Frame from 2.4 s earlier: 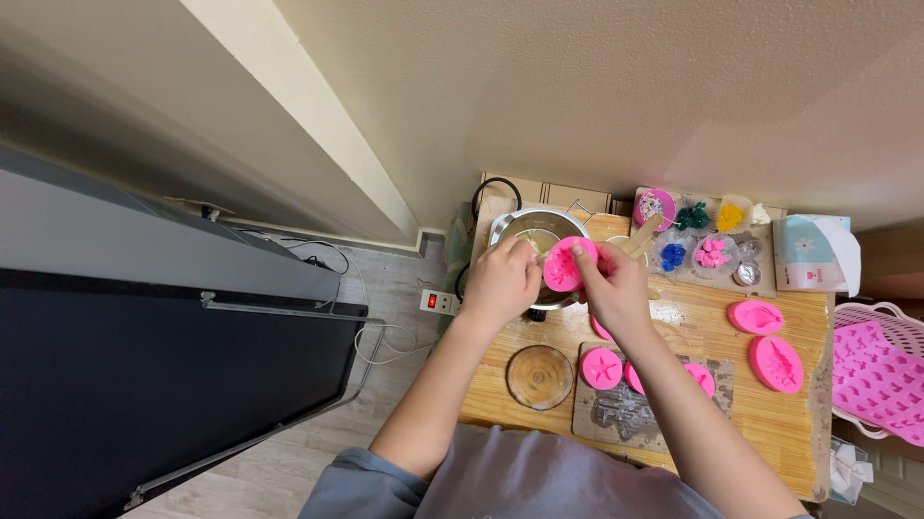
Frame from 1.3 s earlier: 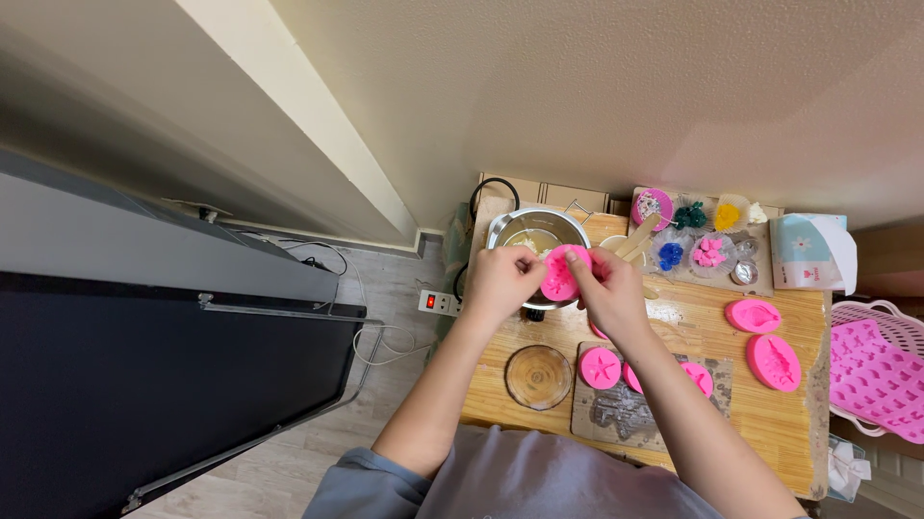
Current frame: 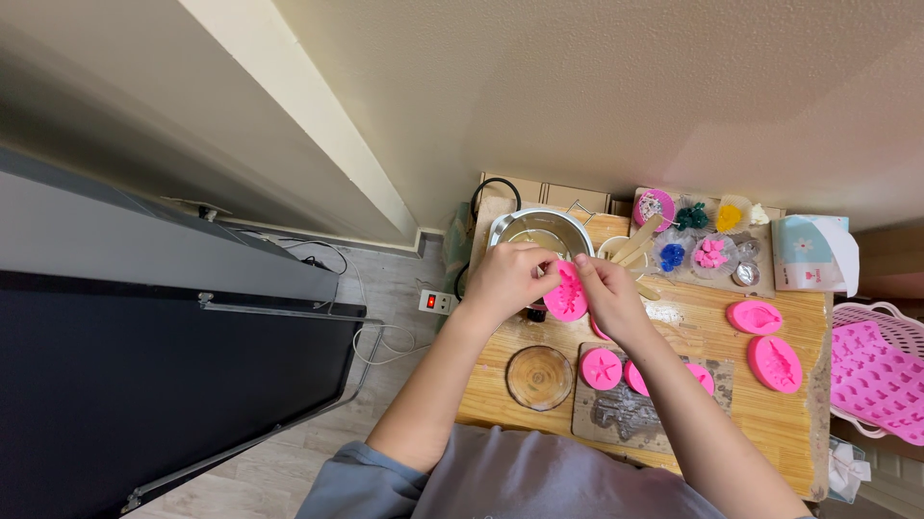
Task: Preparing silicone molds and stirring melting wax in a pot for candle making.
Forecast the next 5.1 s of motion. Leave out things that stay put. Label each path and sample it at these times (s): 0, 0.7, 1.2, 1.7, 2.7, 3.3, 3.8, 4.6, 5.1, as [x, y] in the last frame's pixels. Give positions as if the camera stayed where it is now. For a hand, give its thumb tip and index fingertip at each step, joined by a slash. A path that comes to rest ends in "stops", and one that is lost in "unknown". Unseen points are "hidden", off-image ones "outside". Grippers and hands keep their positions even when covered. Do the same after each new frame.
small pink teardrop silicone mold: [566, 290] [565, 287] [614, 299] [630, 380] [599, 384] stops
rounded pink shell silicone mold: [599, 329] [599, 329] [599, 329] [599, 329] [619, 295] [615, 291] [677, 374] [661, 393] [665, 393]
left hand: [557, 266]/[551, 263] [533, 257]/[533, 253] [514, 255]/[532, 239] [531, 293]/[547, 258] [588, 399]/[594, 366] [594, 400]/[593, 366] [596, 389]/[590, 359] stops
right hand: [579, 259]/[577, 287] [583, 260]/[572, 274] [638, 292]/[622, 297] [670, 376]/[651, 377] [604, 308]/[620, 259] [596, 312]/[617, 260] [656, 393]/[675, 333] [637, 411]/[659, 355] [640, 409]/[662, 364]

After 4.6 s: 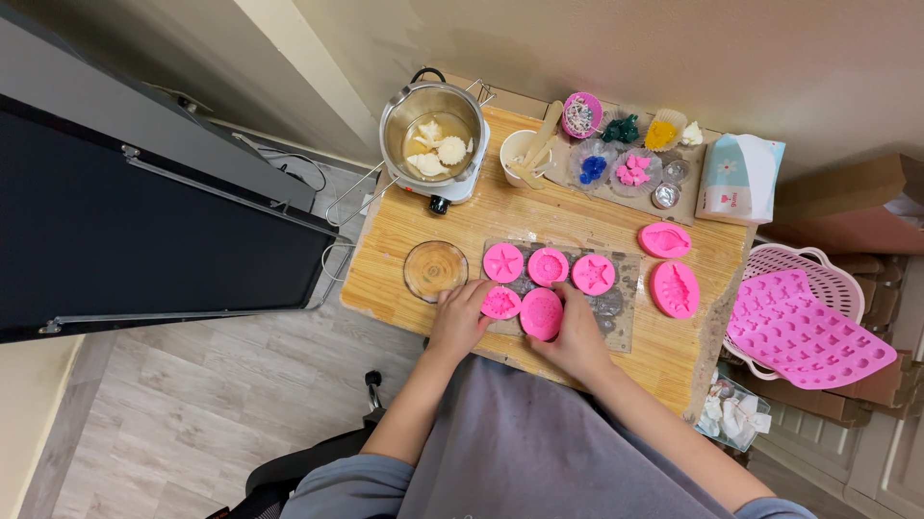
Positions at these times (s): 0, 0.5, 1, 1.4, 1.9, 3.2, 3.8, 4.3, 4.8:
large pink oval silicone mold: [674, 288] [674, 288] [676, 301] [664, 317] [599, 335] [613, 333] [607, 339] [593, 326] [595, 334]
left hand: [494, 318]/[494, 283] [492, 318]/[494, 284] [488, 319]/[493, 283] [487, 320]/[493, 283] [488, 319]/[493, 284] [488, 306]/[495, 270] [487, 308]/[493, 266] stops
right hand: [530, 337]/[558, 282] [532, 336]/[558, 290] [645, 312]/[703, 281] [643, 335]/[685, 309] [598, 360]/[606, 316] [587, 345]/[635, 326] [613, 357]/[591, 315] [587, 347]/[607, 301] [595, 265]/[596, 248]

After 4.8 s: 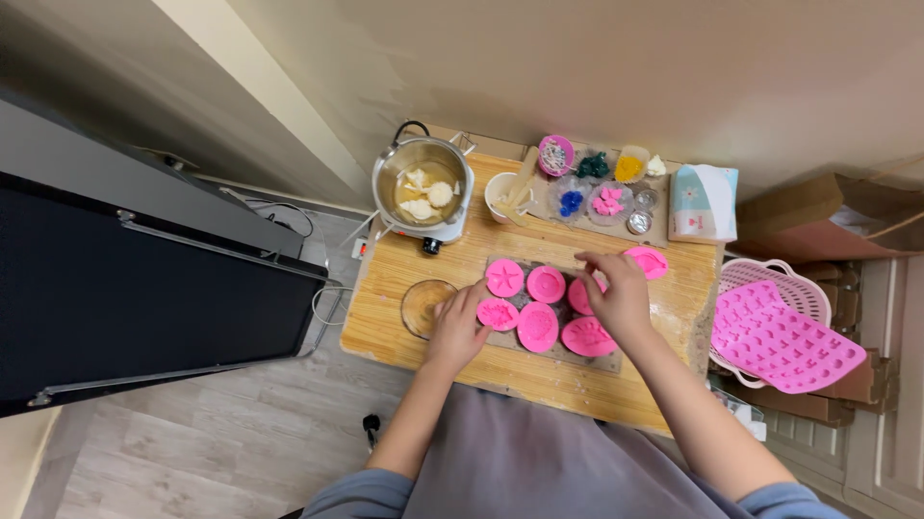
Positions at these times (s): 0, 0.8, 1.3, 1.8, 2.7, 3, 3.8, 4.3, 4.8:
wooden stirring stick: [508, 211] [508, 211] [508, 211] [508, 211] [528, 219] [485, 194] [444, 210] [433, 195] [429, 202]
left hand: [490, 327]/[484, 278] [465, 303]/[465, 249] [445, 274]/[440, 220] [397, 232]/[379, 186] [379, 235]/[369, 203] [395, 252]/[384, 226] [416, 271]/[416, 271] stops
right hand: [580, 274]/[580, 257] [544, 253]/[547, 234] [505, 243]/[509, 225] [443, 213]/[433, 193] [544, 233]/[556, 238] [522, 211]/[535, 213] [462, 223]/[472, 224] [459, 212]/[468, 213] [454, 219]/[464, 221]

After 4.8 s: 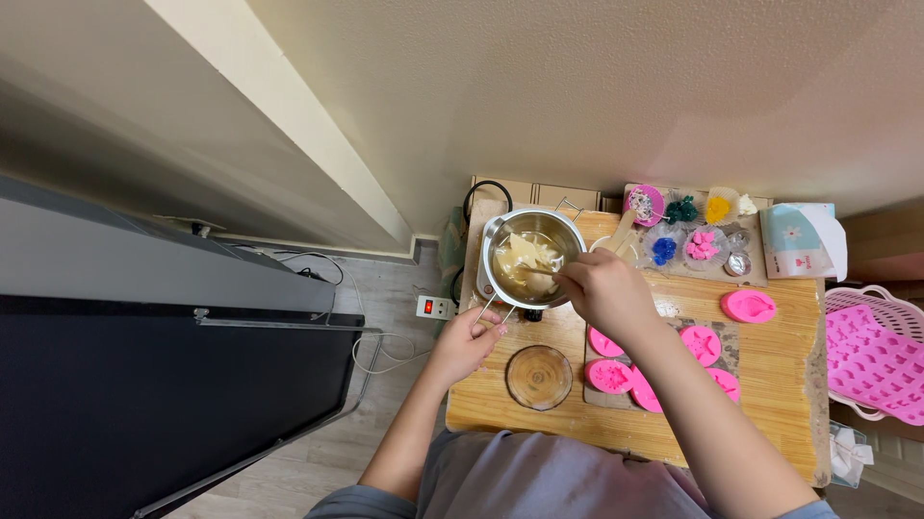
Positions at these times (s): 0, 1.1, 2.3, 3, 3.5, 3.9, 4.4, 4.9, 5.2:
wooden stirring stick: [544, 271] [546, 277] [557, 259] [559, 266] [562, 260] [549, 252] [554, 256] [552, 265] [556, 279]
left hand: [505, 329]/[500, 327] [504, 329]/[500, 327] [505, 329]/[501, 327] [504, 331]/[501, 329] [505, 329]/[500, 329] [505, 329]/[500, 329] [504, 329]/[500, 328] [506, 332]/[501, 337] [487, 307]/[500, 340]
right hand: [558, 281]/[568, 282] [560, 284]/[569, 285] [574, 264]/[583, 268] [576, 273]/[587, 275] [580, 266]/[591, 268] [562, 263]/[570, 260] [568, 265]/[578, 264] [569, 267]/[581, 266] [574, 285]/[586, 283]

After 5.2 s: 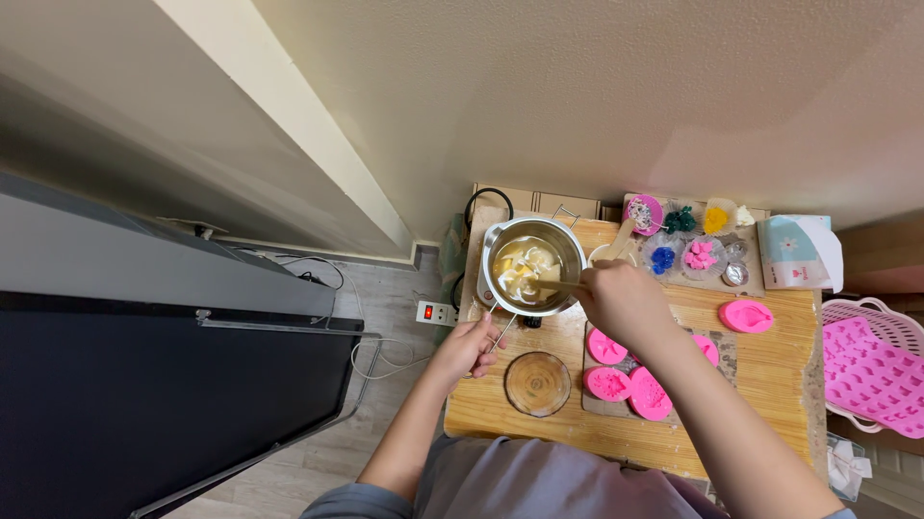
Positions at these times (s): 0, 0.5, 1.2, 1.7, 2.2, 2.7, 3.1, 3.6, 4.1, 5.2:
wooden stirring stick: [559, 285] [552, 270] [556, 268] [553, 274] [556, 258] [552, 267] [550, 272] [550, 272] [543, 267] [538, 267]
right hand: [575, 292]/[588, 290] [567, 277]/[570, 271] [577, 274]/[582, 273] [573, 279]/[577, 277] [571, 268]/[577, 267] [570, 277]/[579, 276] [571, 275]/[577, 272] [576, 283]/[573, 278] [564, 277]/[564, 277] [558, 269]/[562, 269]

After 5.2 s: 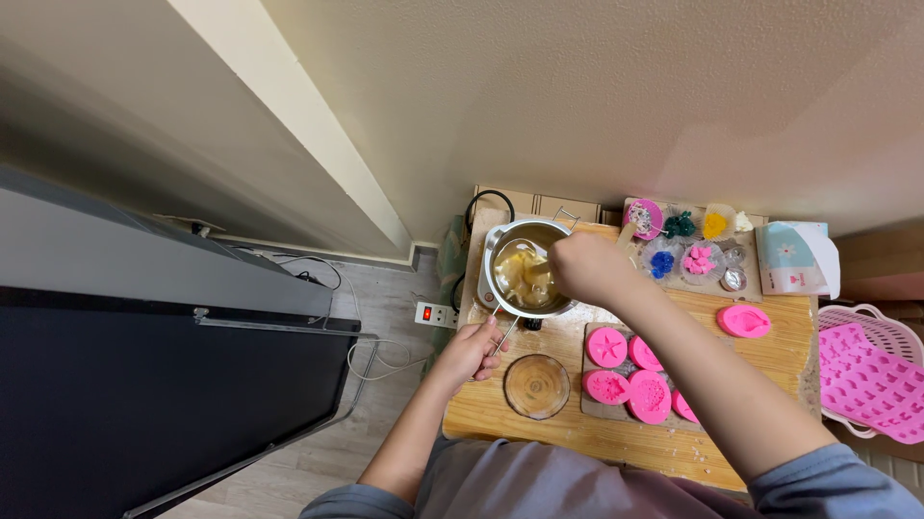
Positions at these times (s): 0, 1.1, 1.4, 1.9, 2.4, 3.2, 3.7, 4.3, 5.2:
wooden stirring stick: [541, 268] [551, 260] [547, 280] [540, 308] [550, 293] [543, 282] [557, 288] [559, 287] [557, 275]
right hand: [561, 271]/[565, 271] [568, 270]/[573, 271] [569, 300]/[566, 292] [567, 337]/[560, 322] [562, 304]/[573, 301] [563, 292]/[571, 288] [579, 295]/[581, 292] [577, 293]/[579, 291] [570, 283]/[572, 275]

